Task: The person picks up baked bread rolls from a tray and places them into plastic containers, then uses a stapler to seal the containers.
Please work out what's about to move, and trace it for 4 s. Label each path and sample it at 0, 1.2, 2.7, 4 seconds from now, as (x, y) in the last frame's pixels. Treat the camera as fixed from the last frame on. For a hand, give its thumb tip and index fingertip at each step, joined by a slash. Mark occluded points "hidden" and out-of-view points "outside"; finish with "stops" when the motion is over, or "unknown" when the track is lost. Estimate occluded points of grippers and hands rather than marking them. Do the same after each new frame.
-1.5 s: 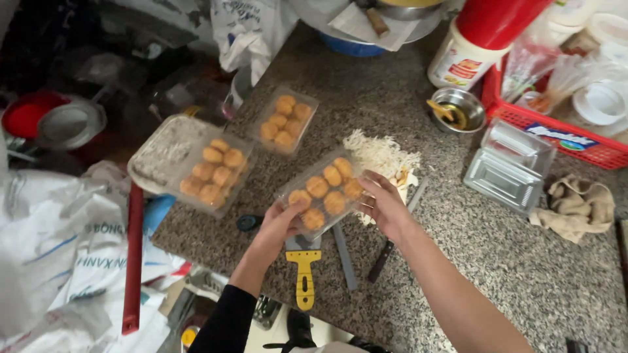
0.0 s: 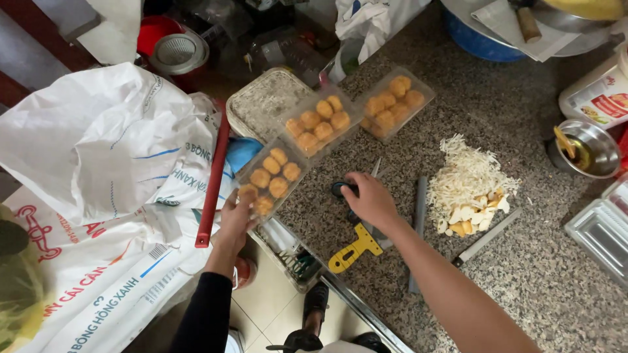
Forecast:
clear plastic box packed with rolls: (269, 180) (285, 202) hidden hidden
blue-black scissors: (351, 190) (373, 211) hidden hidden
stack of empty clear clamshell containers: (606, 230) (606, 230) (608, 214) outside
left hand: (251, 193)/(243, 187) (305, 203)/(270, 186) outside outside
right hand: (343, 187)/(348, 178) (439, 219)/(434, 222) outside outside

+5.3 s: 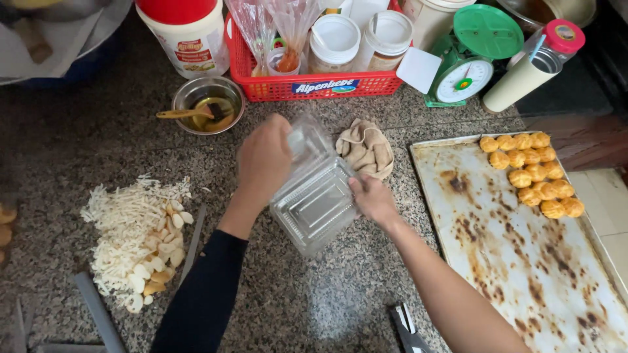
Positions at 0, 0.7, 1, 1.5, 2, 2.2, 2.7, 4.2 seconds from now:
stack of empty clear clamshell containers: (312, 186) (289, 155) stops
single clear clamshell container: hidden (389, 196) (393, 244) (419, 241) stops
golden bread roll: (520, 177) (520, 177) (520, 177) (520, 177) (529, 171) (530, 176) (513, 180) (398, 222)
left hand: (283, 136)/(283, 129) (406, 278)/(426, 267) (414, 313)/(421, 307) (510, 232)/(510, 220) (502, 189)/(499, 181) (495, 184)/(493, 178) (466, 173)/(462, 169) (404, 189)/(394, 173)
right hand: (350, 179)/(350, 183) (446, 196)/(436, 195) (497, 228)/(484, 224) (549, 229)/(541, 224) (541, 177)/(552, 166) (534, 180)/(548, 163) (514, 183)/(528, 169) (474, 198)/(469, 191)

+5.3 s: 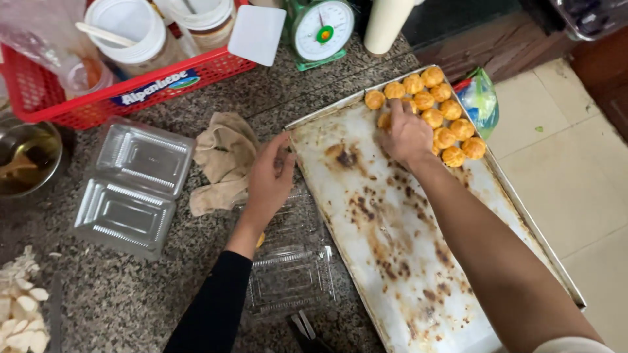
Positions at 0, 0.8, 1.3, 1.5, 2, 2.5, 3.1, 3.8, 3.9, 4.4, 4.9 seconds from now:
golden bread roll: (386, 122) (271, 226) (277, 223) stops
golden bread roll: (374, 99) (374, 99) (374, 99) (377, 104) (382, 112) (310, 181) (301, 217) stops
golden bread roll: (474, 148) (474, 148) (474, 148) (474, 148) (474, 148) (474, 148) (474, 148) (483, 138) (482, 134) (474, 155) (364, 163)
left hand: (295, 156)/(292, 135) (205, 207)/(201, 193) (266, 173)/(264, 158) (289, 155)/(288, 142) (295, 148)/(294, 139) (269, 186)/(269, 175) (288, 209)/(289, 194) (393, 171)/(394, 159) (397, 169)/(395, 157) (379, 167)/(379, 155) (272, 178)/(269, 166)
right hand: (380, 134)/(390, 104) (269, 241)/(269, 212) (329, 150)/(335, 133) (370, 118)/(380, 98) (371, 123)/(388, 98) (309, 197)/(305, 167) (312, 229)/(302, 202) (497, 156)/(502, 121) (490, 153)/(494, 117) (464, 166)/(486, 143) (361, 163)/(367, 160)

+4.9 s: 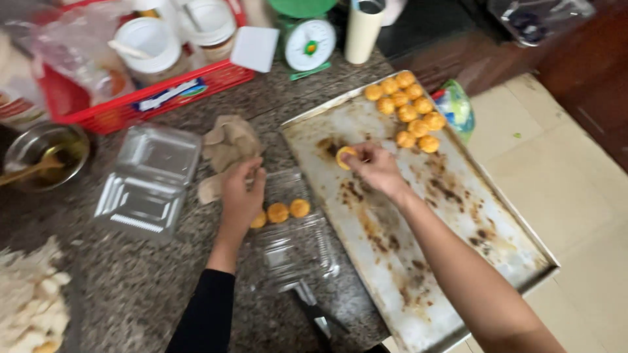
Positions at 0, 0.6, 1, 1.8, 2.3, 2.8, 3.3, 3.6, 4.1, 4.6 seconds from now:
single clear clamshell container: (289, 227) (276, 231) (283, 232) (280, 228) (280, 228) (280, 228) (275, 230) (283, 226) stops
golden bread roll: (346, 157) (240, 199) (247, 200) stops
golden bread roll: (419, 128) (419, 128) (419, 128) (414, 121) (396, 122) (265, 176) (263, 195) (268, 193) stops
left hand: (267, 172)/(263, 162) (226, 217)/(223, 206) (233, 202)/(226, 189) (337, 154)/(334, 145) (313, 160)/(313, 151) (208, 201)/(207, 192) (218, 207)/(213, 201) (252, 177)/(249, 170) (398, 148)/(401, 129) (394, 150)/(403, 130)
right hand: (343, 155)/(349, 155) (228, 205)/(245, 190) (269, 187)/(275, 184) (419, 135)/(412, 103) (392, 128)/(401, 111) (256, 183)/(270, 167) (258, 192)/(275, 184) (329, 157)/(333, 155) (432, 150)/(437, 125) (418, 157)/(433, 128)

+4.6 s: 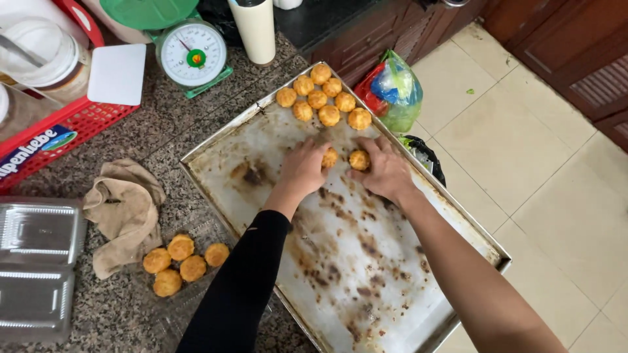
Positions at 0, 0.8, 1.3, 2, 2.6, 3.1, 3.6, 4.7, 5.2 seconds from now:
single clear clamshell container: (201, 292) (201, 292) (201, 292) (201, 292) (201, 292) (201, 292) (200, 276) outside outside
golden bread roll: (167, 282) (167, 282) (167, 282) (167, 282) (167, 282) (167, 282) (167, 282) (167, 282) outside
golden bread roll: (193, 268) (193, 268) (193, 268) (193, 268) (193, 268) (193, 268) (193, 268) (193, 268) outside
golden bread roll: (217, 254) (217, 254) (217, 254) (217, 254) (217, 254) (217, 254) (217, 254) (217, 254) outside
golden bread roll: (157, 261) (157, 261) (157, 261) (157, 261) (157, 261) (157, 261) (157, 261) (157, 261) (189, 339)
golden bread roll: (181, 247) (181, 247) (181, 247) (181, 247) (181, 247) (181, 247) (181, 247) (181, 247) (207, 349)
golden bread roll: (328, 157) (246, 201) (194, 227) (203, 216) (211, 223) (202, 231) (202, 231) (202, 231) outside
golden bread roll: (359, 160) (273, 195) (201, 231) (219, 212) (222, 217) (215, 224) (215, 224) (215, 224) outside
left hand: (322, 168)/(329, 144) (245, 224)/(235, 194) (181, 263)/(166, 234) (179, 244)/(168, 215) (189, 251)/(178, 239) (190, 317)/(187, 310) outside/(233, 345) outside outside
right hand: (348, 175)/(361, 139) (271, 210)/(269, 186) (190, 260)/(181, 227) (204, 240)/(193, 209) (212, 240)/(198, 225) (226, 245)/(225, 239) (263, 281)/(269, 285) outside outside

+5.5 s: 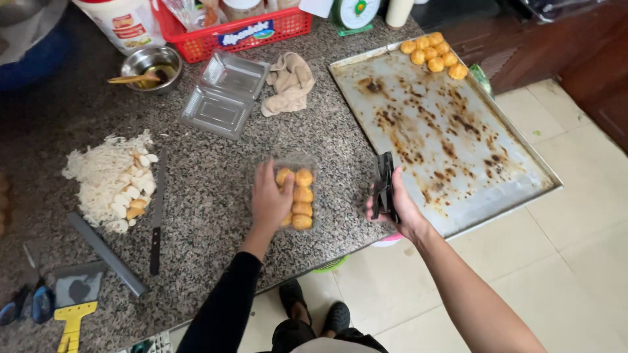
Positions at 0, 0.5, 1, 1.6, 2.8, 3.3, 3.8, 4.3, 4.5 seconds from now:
single clear clamshell container: (287, 194) (333, 214) (351, 217) (348, 216) (332, 194) (336, 196) stops
black stapler: (385, 186) (391, 235) (382, 252) (368, 248) (405, 231) (404, 222) (389, 245) (371, 252) (370, 251)
golden bread roll: (285, 177) hidden hidden hidden (323, 174) (319, 181) stops
golden bread roll: hidden hidden hidden hidden (323, 192) (327, 198) (332, 201) stops
golden bread roll: (286, 219) hidden hidden hidden (324, 216) (335, 216) (344, 218) stops
golden bread roll: (304, 177) (333, 187) (351, 195) (351, 195) (341, 175) (336, 173) stops
golden bread roll: (303, 194) (347, 199) (363, 210) (362, 209) (342, 191) (344, 190) stops
golden bread roll: (302, 209) (337, 216) hidden hidden (342, 206) (351, 203) (357, 201) stops
golden bread roll: (301, 222) hidden hidden hidden (341, 218) (356, 215) (364, 210) stops
left hand: (289, 177)/(270, 161) (340, 200)/(332, 175) (354, 212)/(352, 183) (354, 211)/(352, 183) (332, 190)/(310, 164) (341, 218)/(331, 235) (351, 237)/(351, 243) stops
right hand: (404, 169)/(373, 188) (404, 217)/(384, 243) (390, 239)/(384, 265) (375, 239)/(377, 264) (396, 225)/(386, 221) (392, 220)/(390, 229) (402, 233)/(387, 257) (380, 244)/(378, 272) (378, 245)/(377, 272)

